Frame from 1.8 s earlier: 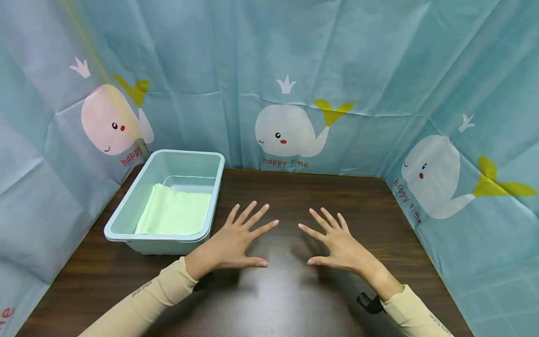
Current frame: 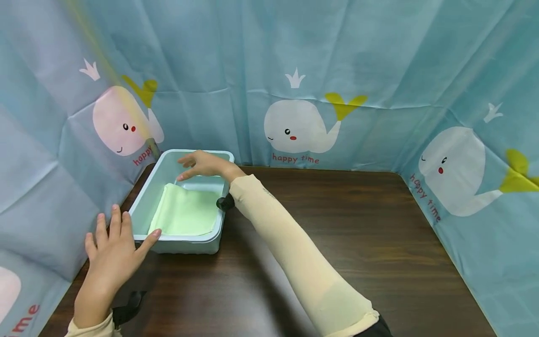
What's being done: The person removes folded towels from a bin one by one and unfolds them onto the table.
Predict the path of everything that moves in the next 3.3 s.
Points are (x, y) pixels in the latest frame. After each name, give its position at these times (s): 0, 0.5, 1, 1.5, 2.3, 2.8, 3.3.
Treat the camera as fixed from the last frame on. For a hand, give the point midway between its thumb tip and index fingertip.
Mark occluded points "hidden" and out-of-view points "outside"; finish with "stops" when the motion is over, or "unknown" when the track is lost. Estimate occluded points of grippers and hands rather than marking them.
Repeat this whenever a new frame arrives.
light green towel: (185, 212) (185, 212) (185, 212) (183, 212) (182, 212) (183, 208) (182, 193)
right hand: (169, 171) (163, 178) (162, 184) (161, 185) (161, 187) (159, 182) (156, 164)

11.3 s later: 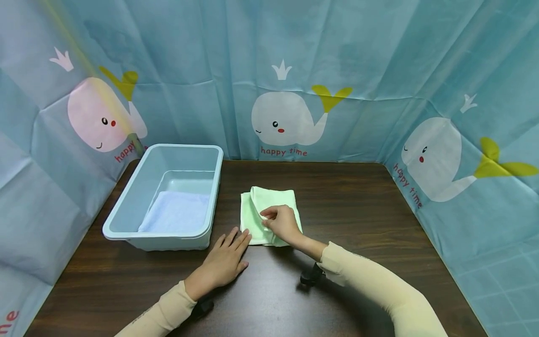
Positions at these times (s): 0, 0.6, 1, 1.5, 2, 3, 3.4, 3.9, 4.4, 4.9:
light green towel: (270, 216) (274, 216) (284, 215) (290, 217) stops
right hand: (255, 220) (288, 207) (317, 206) (337, 214) (339, 223) (340, 227) (341, 227) (335, 213) (289, 199) (235, 234)

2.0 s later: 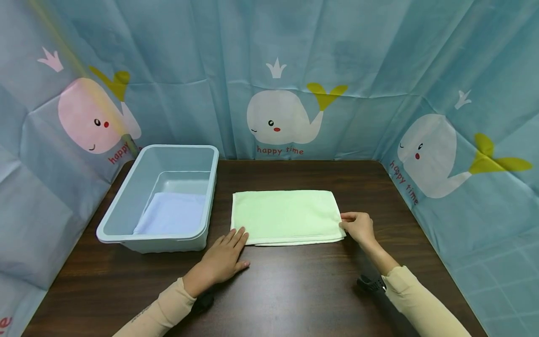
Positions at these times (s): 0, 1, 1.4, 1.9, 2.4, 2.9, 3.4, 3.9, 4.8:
right hand: (337, 221) (337, 225) (338, 226) (332, 211) (286, 199) (232, 234) (227, 245) (228, 245) (235, 225)

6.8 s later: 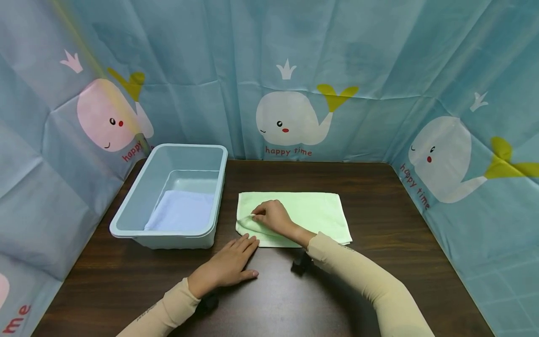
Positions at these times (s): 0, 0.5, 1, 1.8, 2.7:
right hand: (245, 217) (248, 203) (250, 183) (251, 180) (261, 181)

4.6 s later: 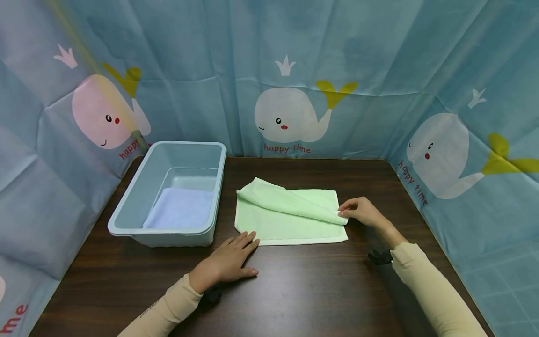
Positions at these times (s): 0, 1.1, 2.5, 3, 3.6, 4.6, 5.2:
right hand: (335, 214) (327, 162) (320, 169) (316, 179) (315, 185) stops

